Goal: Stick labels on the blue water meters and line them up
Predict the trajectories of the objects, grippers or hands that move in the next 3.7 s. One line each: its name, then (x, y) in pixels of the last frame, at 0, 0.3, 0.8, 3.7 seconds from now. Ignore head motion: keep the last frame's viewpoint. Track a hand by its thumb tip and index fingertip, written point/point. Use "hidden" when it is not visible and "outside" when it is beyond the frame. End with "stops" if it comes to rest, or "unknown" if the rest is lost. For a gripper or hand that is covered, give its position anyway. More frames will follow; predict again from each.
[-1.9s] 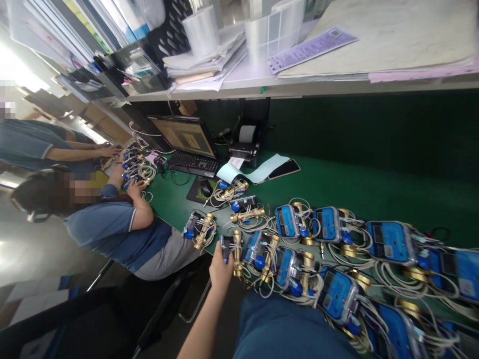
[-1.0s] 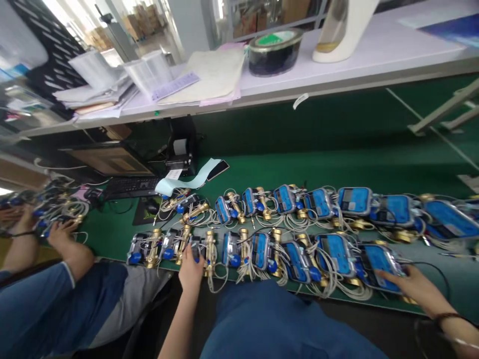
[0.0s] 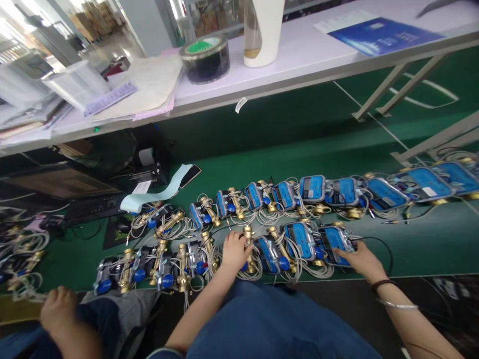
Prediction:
left hand: (249, 247)/(245, 241) (262, 254)/(260, 235) (295, 256)/(295, 228) outside
right hand: (333, 246)/(345, 243) (332, 245)/(345, 243) (332, 245)/(341, 239) outside

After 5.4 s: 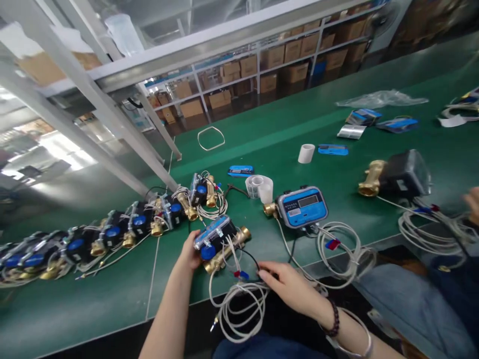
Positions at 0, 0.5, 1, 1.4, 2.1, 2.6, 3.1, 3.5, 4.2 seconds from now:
black-handled cutting pliers: (236, 189) (236, 189) (236, 189) (236, 191) (265, 235) (323, 322) (298, 305) (299, 306) (321, 286)
left hand: (201, 231)/(206, 235) (223, 265)/(234, 249) (129, 275)/(152, 265) (96, 289)/(133, 280) (215, 310)/(228, 285) (277, 292)/(274, 289) (281, 286)/(280, 298) (276, 282)/(280, 302) (288, 301)/(285, 325)
right hand: (260, 272)/(252, 270) (248, 266)/(239, 264) (228, 198)/(229, 193) (231, 200)/(234, 195) outside (321, 339)/(297, 300) (291, 320)/(281, 278) (292, 319)/(284, 278) (294, 296)/(292, 281)

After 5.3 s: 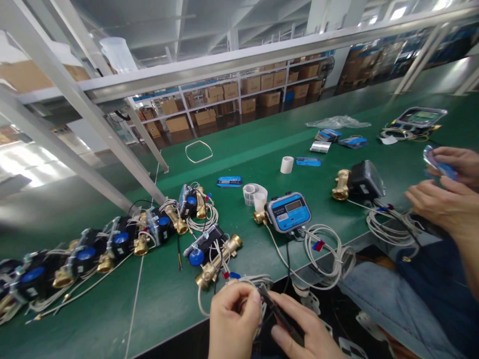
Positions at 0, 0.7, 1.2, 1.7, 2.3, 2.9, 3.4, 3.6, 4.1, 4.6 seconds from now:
blue water meter with brass pipe and coiled cables: (211, 251) (211, 251) (211, 251) (211, 251) (208, 255) (185, 274) (196, 261) (191, 264) stops
black-handled cutting pliers: (278, 313) (277, 310) (273, 314) (273, 232) (232, 216) stops
roll of printed labels: (254, 195) (254, 195) (254, 195) (254, 195) (254, 195) (254, 195) (254, 195) (250, 193) (233, 227) (240, 258)
left hand: (253, 290)/(262, 306) (255, 287)/(259, 302) (251, 289)/(257, 302) (221, 291)/(229, 306) (177, 258)/(188, 256) (169, 270)/(169, 255) (177, 263)/(172, 252) unknown
right hand: (271, 328)/(257, 297) (266, 323)/(257, 292) (261, 324)/(251, 298) (258, 239)/(255, 227) (222, 228)/(221, 236) (214, 277)/(206, 255) (231, 211)/(230, 212) (240, 188)/(243, 186) (243, 241)/(242, 246) (250, 271)/(243, 264)

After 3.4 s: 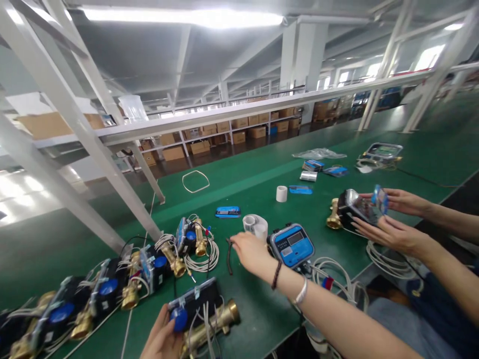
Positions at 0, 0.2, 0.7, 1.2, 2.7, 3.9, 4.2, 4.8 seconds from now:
blue water meter with brass pipe and coiled cables: (199, 312) (193, 317) (193, 317) (193, 317) (193, 317) outside outside outside
roll of printed labels: (255, 226) (251, 224) (239, 267) (250, 307) (250, 315) (257, 233) stops
small label sticker: hidden hidden hidden hidden (253, 328) (194, 308) outside outside
right hand: (235, 246)/(233, 247) (242, 220)/(244, 217) (254, 284)/(253, 289) (267, 323)/(259, 314) (264, 344)/outside (200, 293)/(197, 299) outside/(152, 319) outside/(149, 326)

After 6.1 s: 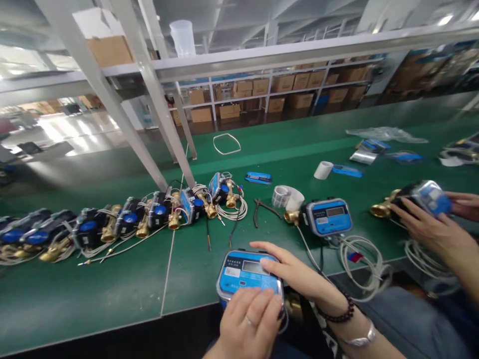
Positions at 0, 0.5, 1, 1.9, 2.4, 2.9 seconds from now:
blue water meter with brass pipe and coiled cables: (251, 279) (259, 267) (258, 260) (246, 227) (257, 259) hidden
left hand: (276, 315)/(282, 300) (255, 273)/(241, 236) (240, 245)/(240, 231) (264, 311)/(255, 287) unknown
right hand: (259, 260)/(250, 246) (270, 249)/(261, 235) (279, 255)/(280, 233) (267, 229)/(261, 234) (259, 223)/(250, 231) (235, 240)/(229, 226)

